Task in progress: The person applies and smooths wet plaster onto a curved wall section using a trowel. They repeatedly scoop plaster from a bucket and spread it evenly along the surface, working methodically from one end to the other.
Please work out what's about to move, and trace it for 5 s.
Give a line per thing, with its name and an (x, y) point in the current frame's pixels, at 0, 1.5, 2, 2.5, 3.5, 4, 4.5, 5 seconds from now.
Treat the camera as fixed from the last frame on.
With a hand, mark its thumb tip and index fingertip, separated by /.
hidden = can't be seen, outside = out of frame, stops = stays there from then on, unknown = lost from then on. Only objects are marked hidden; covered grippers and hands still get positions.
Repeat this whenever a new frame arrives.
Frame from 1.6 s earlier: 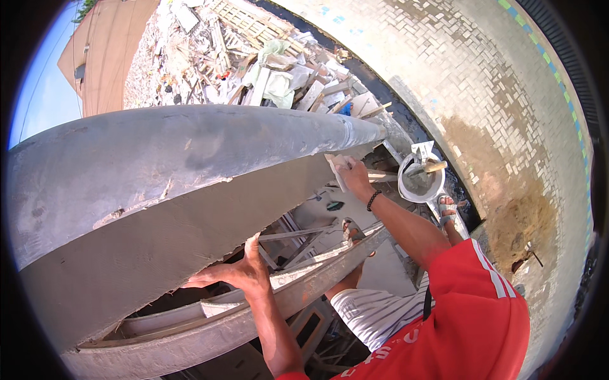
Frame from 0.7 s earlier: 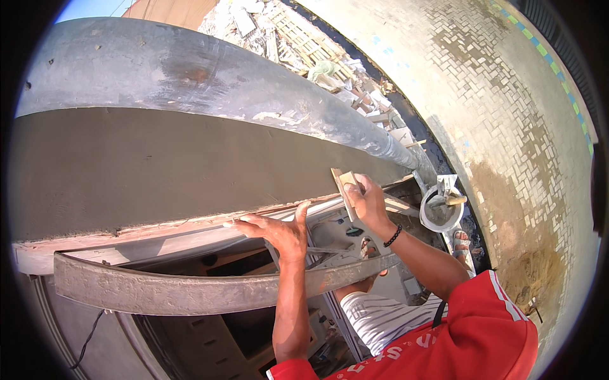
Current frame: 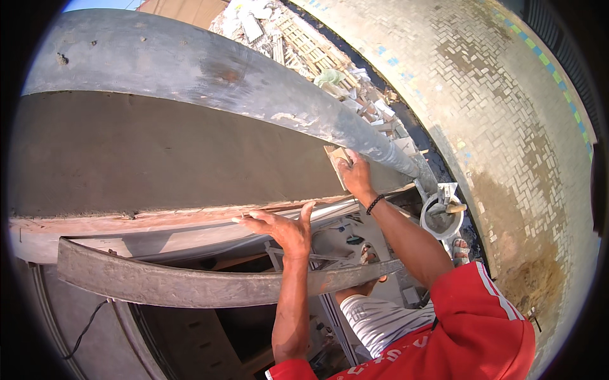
small wooden plastering float: (338, 163) (339, 208) (296, 209) (196, 166) (68, 129) (192, 153) (54, 132) (42, 128)
left hand: (313, 205)/(250, 214) (312, 196)/(259, 204) (307, 194)/(261, 197) (313, 193)/(261, 198) (314, 192)/(263, 194) (309, 210)/(262, 196) (101, 202)/(33, 212) (109, 204)/(29, 201)
right hand: (338, 166)/(344, 156) (333, 200)/(333, 182) (292, 202)/(289, 179) (198, 166)/(201, 131) (63, 141)/(75, 106) (176, 161)/(180, 130) (48, 139)/(58, 90) (38, 134)/(51, 93)

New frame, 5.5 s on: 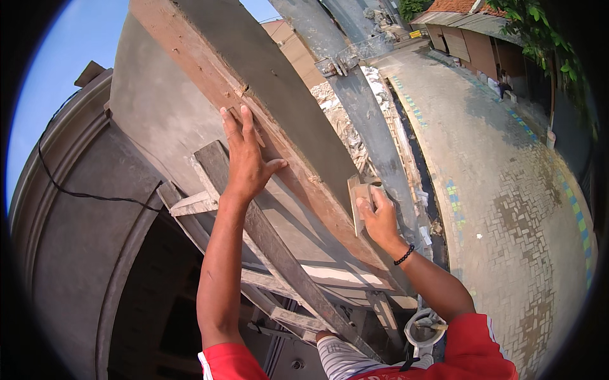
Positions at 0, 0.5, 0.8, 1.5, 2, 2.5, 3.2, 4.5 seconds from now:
small wooden plastering float: (360, 201) (346, 211) (346, 178) (373, 226) (390, 251) (282, 82) (330, 141) (284, 120)
right hand: (358, 200)/(363, 187) (349, 205)/(355, 193) (351, 179)/(356, 171) (375, 226)/(380, 218) (384, 252)/(387, 244) (286, 80)/(297, 71) (329, 140)/(334, 122) (287, 121)/(290, 90)

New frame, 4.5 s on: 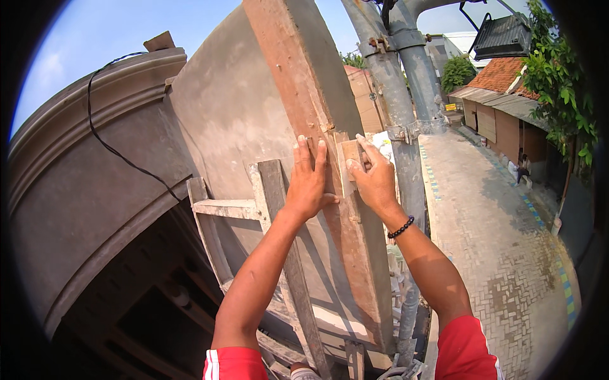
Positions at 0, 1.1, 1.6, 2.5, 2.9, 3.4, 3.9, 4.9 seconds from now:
small wooden plastering float: (348, 161) (331, 41) (345, 132) (345, 121) (379, 190) (365, 222) (372, 213) (380, 323)
right hand: (351, 163)/(360, 138) (336, 37)/(340, 32) (354, 132)/(358, 112) (352, 127)/(359, 104) (382, 197)/(389, 171) (371, 231)/(377, 209) (379, 223)/(385, 202) (384, 323)/(391, 308)

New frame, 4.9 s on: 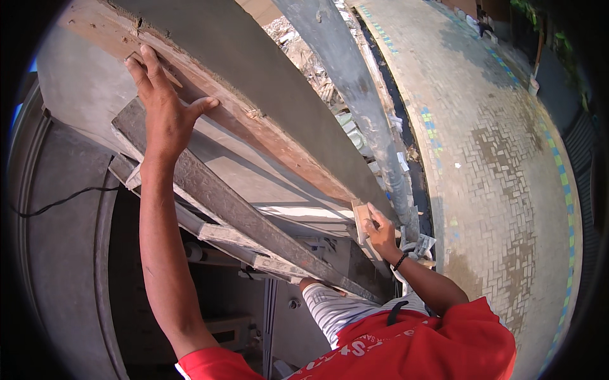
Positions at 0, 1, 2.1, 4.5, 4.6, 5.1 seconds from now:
small wooden plastering float: (362, 218) (356, 166) (414, 252) (455, 278) (450, 277) (453, 270)
left hand: (211, 97)/(145, 47) (210, 96)/(146, 47) (214, 100)/(148, 47) (259, 114)/(250, 66) (257, 103)/(242, 62) (256, 91)/(236, 54)
right hand: (365, 218)/(368, 197) (358, 170)/(364, 155) (410, 252)/(413, 240) (454, 280)/(457, 272) (451, 277)/(456, 269) (450, 275)/(451, 275)

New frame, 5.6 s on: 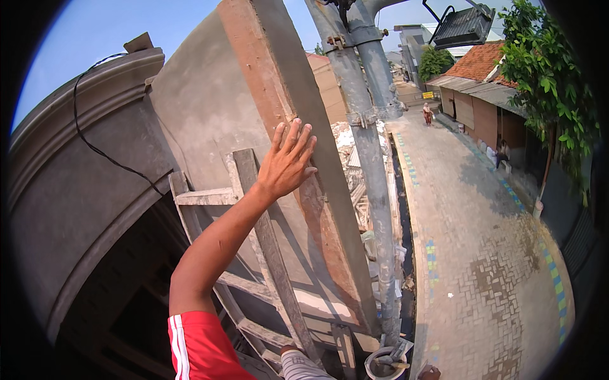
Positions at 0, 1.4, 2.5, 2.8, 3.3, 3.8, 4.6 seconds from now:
small wooden plastering float: (425, 370) (346, 240) (353, 278) (351, 290) (356, 304) (357, 312) (358, 300)
left hand: (314, 172)/(315, 141) (323, 194)/(299, 163) (316, 190)/(292, 159) (325, 192)/(303, 157) (318, 185)/(298, 161) (298, 175)/(285, 154) (317, 184)/(295, 156)
right hand: (422, 374)/(422, 374) (348, 240)/(352, 232) (355, 280)/(360, 277) (355, 290)/(360, 288) (357, 300)/(360, 302) (363, 305)/(365, 308) (359, 296)/(364, 296)

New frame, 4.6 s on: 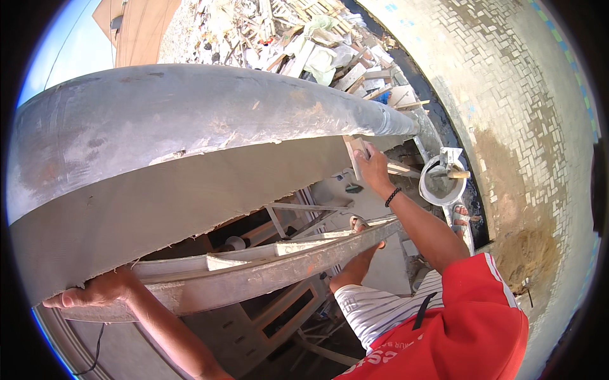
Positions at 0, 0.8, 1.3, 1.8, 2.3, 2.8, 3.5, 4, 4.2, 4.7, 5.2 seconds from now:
small wooden plastering float: (356, 155) (353, 155) (324, 181) (339, 149) (348, 161) (337, 168) (358, 166) (349, 143) (360, 161) (353, 150) (368, 151)
left hand: (63, 302)/(42, 273) (66, 297)/(39, 274) (66, 296)/(42, 270) (63, 295)/(44, 263) (64, 298)/(43, 268) (64, 293)/(40, 279) (64, 293)/(42, 270) (61, 291)/(44, 289) (61, 287)/(45, 287) (65, 273)/(61, 271) (60, 282)/(59, 274)
right hand: (353, 150)/(359, 139) (349, 155)/(353, 143) (336, 177)/(342, 157) (339, 152)/(344, 138) (342, 157)/(348, 142) (340, 160)/(345, 144) (357, 160)/(362, 149) (349, 143)/(358, 134) (357, 156)/(365, 148) (354, 150)/(363, 139) (367, 143)/(375, 141)

